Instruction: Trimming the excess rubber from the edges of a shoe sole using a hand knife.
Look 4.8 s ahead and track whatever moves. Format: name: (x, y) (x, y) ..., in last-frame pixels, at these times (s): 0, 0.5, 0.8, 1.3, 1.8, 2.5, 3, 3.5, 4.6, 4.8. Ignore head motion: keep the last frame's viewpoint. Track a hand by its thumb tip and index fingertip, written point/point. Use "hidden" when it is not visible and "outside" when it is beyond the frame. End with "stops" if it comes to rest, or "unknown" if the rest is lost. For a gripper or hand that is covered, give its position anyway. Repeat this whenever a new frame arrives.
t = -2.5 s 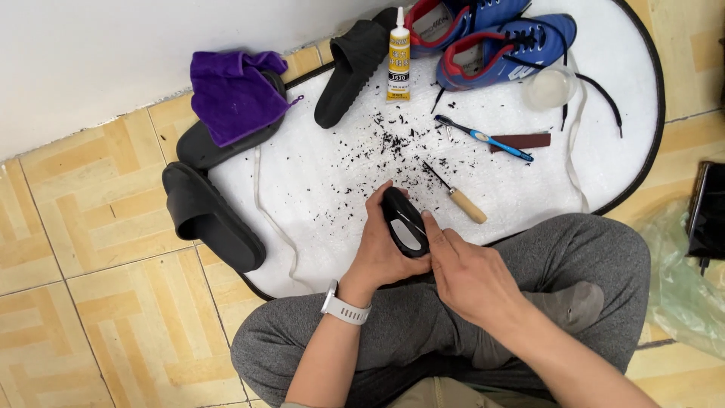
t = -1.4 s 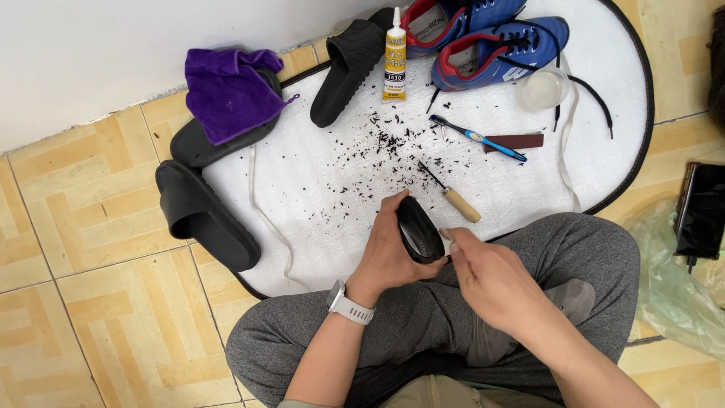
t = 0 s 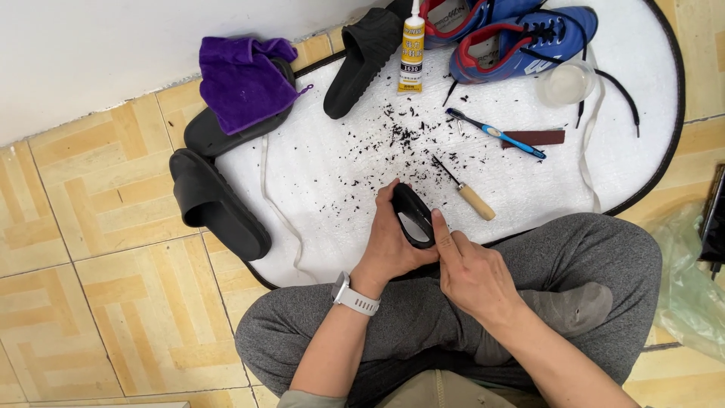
black shoe with white patch: (413, 215) (421, 221) (424, 223) (421, 222) (421, 221) (421, 224) (418, 222) (424, 222) (424, 235) (427, 239)
small hand knife: (429, 224) (435, 228) (444, 233) (441, 237) (438, 233) (438, 231) (437, 231) (444, 233) (431, 254) (431, 255)
left hand: (438, 248)/(393, 181) (443, 257)/(403, 187) (446, 256)/(406, 185) (448, 252)/(404, 184) (448, 252)/(404, 184) (449, 251)/(400, 189) (443, 251)/(397, 190) (445, 256)/(410, 180) (447, 276)/(409, 192) (449, 280)/(410, 195)
right hand: (447, 250)/(430, 212) (454, 252)/(443, 222) (468, 256)/(449, 228) (465, 272)/(445, 225) (463, 272)/(443, 224) (456, 270)/(443, 221) (453, 260)/(438, 217) (471, 266)/(448, 231) (458, 299)/(439, 246) (459, 300)/(439, 250)

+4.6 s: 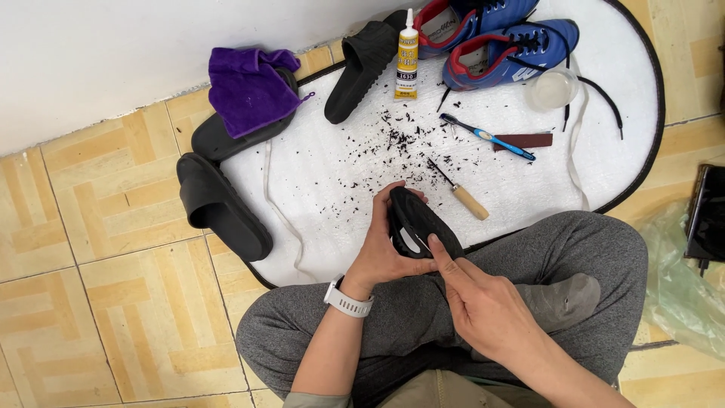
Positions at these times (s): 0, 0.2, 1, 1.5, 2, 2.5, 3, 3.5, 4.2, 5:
black shoe with white patch: (419, 223) (421, 226) (407, 206) (413, 202) (415, 203) (416, 203) (417, 205) (415, 209) (416, 212) (420, 215)
small hand knife: (426, 244) (426, 244) (425, 231) (431, 224) (425, 224) stops
left hand: (441, 261)/(404, 184) (442, 265)/(405, 187) (414, 216)/(400, 175) (407, 209)/(390, 159) (409, 206)/(398, 164) (411, 211)/(401, 165) (412, 213)/(406, 172) (413, 216)/(405, 179) (440, 238)/(393, 171) (442, 239)/(409, 186)
right hand: (452, 286)/(433, 236) (453, 287)/(434, 238) (447, 259)/(428, 229) (450, 251)/(434, 218) (445, 252)/(430, 217) (446, 261)/(428, 225) (446, 264)/(429, 223) (441, 268)/(431, 227) (449, 266)/(434, 222) (442, 262)/(435, 221)

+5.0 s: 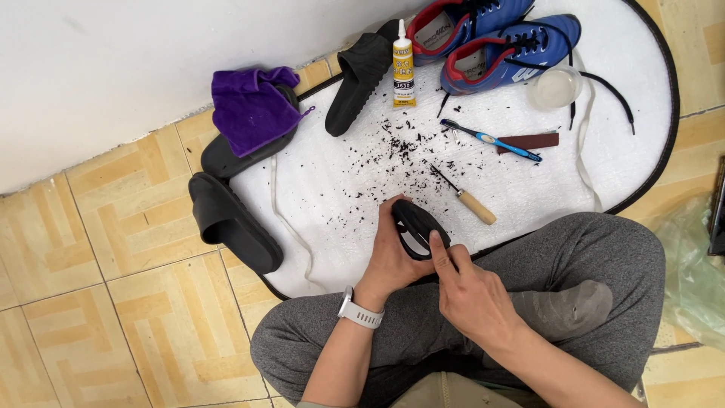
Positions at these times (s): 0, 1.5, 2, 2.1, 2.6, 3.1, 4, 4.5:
black shoe with white patch: (419, 229) (430, 239) (440, 246) (435, 243) (422, 235) (420, 235) (420, 232) (426, 236)
small hand knife: (425, 240) (439, 247) (451, 260) (453, 256) (436, 250) stops
left hand: (443, 252)/(407, 200) (454, 265)/(418, 202) (462, 268)/(429, 213) (457, 266)/(423, 209) (447, 258)/(411, 200) (447, 257)/(408, 202) (445, 256)/(408, 202) (448, 266)/(413, 202)
right hand: (446, 273)/(435, 234) (456, 274)/(445, 229) (473, 289)/(459, 247) (471, 287)/(459, 242) (460, 283)/(443, 239) (453, 282)/(442, 236) (455, 262)/(437, 222) (453, 269)/(442, 233)

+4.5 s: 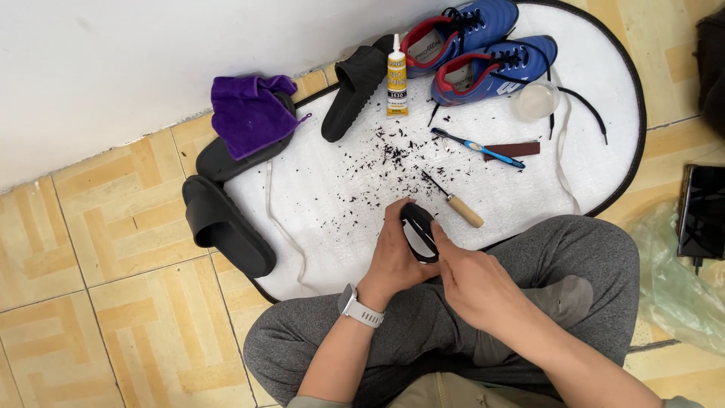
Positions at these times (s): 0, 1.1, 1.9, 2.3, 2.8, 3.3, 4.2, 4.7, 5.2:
black shoe with white patch: (419, 232) (438, 241) (423, 234) (421, 234) (421, 235) (419, 234) stops
small hand knife: (429, 239) (450, 254) (437, 250) (434, 248) (431, 246) (428, 241) (440, 256) (422, 238) (419, 233)
left hand: (440, 261)/(408, 200) (447, 263)/(428, 208) (444, 259)/(413, 201) (446, 252)/(410, 203) (445, 259)/(407, 206) (443, 255)/(404, 205) (441, 249)/(388, 184) (439, 252)/(405, 204) (437, 253)/(401, 203)
right hand: (446, 261)/(435, 229) (471, 279)/(452, 246) (460, 281)/(441, 237) (455, 288)/(441, 237) (451, 278)/(438, 235) (451, 272)/(436, 229) (449, 278)/(449, 241) (443, 271)/(430, 238) (435, 258)/(423, 231)

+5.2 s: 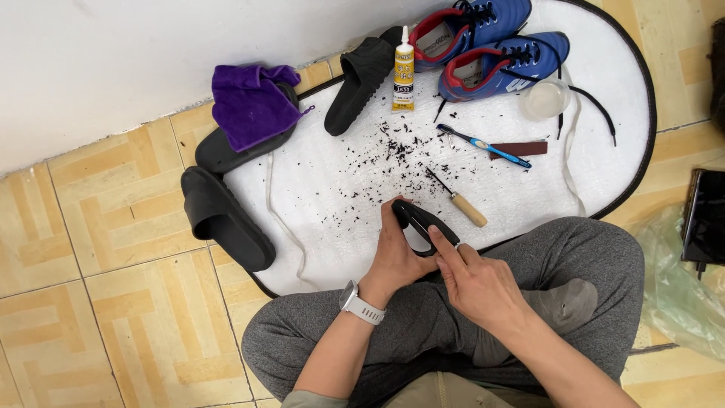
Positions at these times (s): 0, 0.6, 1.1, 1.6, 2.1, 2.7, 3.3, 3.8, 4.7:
black shoe with white patch: (424, 228) (414, 224) (422, 228) (425, 231) (430, 235) (432, 237) (419, 225) (404, 216) (396, 210)
small hand knife: (424, 232) (421, 236) (431, 243) (435, 247) (442, 249) (476, 238) (445, 241) (429, 222) (423, 222)
left hand: (441, 253)/(406, 201) (435, 249)/(394, 193) (442, 252)/(410, 199) (446, 256)/(416, 202) (449, 258)/(420, 203) (450, 262)/(425, 206) (423, 240)/(406, 196) (424, 235)/(379, 184) (391, 219)/(386, 230)
right hand: (440, 259)/(428, 231) (432, 259)/(427, 241) (447, 276)/(441, 243) (453, 283)/(446, 251) (461, 286)/(454, 256) (494, 276)/(485, 246) (454, 270)/(448, 234) (419, 242)/(417, 230) (411, 229)/(408, 219)

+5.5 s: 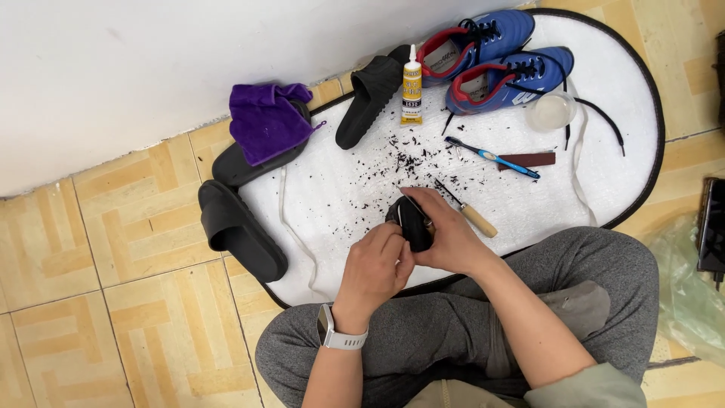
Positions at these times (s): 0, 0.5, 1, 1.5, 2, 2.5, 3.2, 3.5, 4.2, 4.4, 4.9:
small hand knife: (429, 226) (437, 223) (430, 224) (446, 220) (422, 245) (417, 244) (415, 240) (412, 239) (417, 244) (414, 237) (417, 233)
left hand: (406, 242)/(401, 254) (397, 222)/(395, 226) (403, 225)/(399, 231) (428, 244)/(393, 188) (435, 252)/(407, 195) (431, 249)/(404, 197) (434, 249)/(403, 200) (432, 248)/(400, 199) (437, 247)/(401, 199) (438, 243)/(396, 199) (435, 241)/(400, 197)
right hand: (407, 252)/(402, 191) (401, 250)/(413, 180) (403, 249)/(406, 183) (416, 257)/(439, 179) (453, 281)/(432, 243) (445, 279)/(425, 241) (442, 265)/(425, 236) (433, 266)/(422, 230) (436, 279)/(429, 245) (429, 271)/(425, 243) (433, 266)/(428, 238)

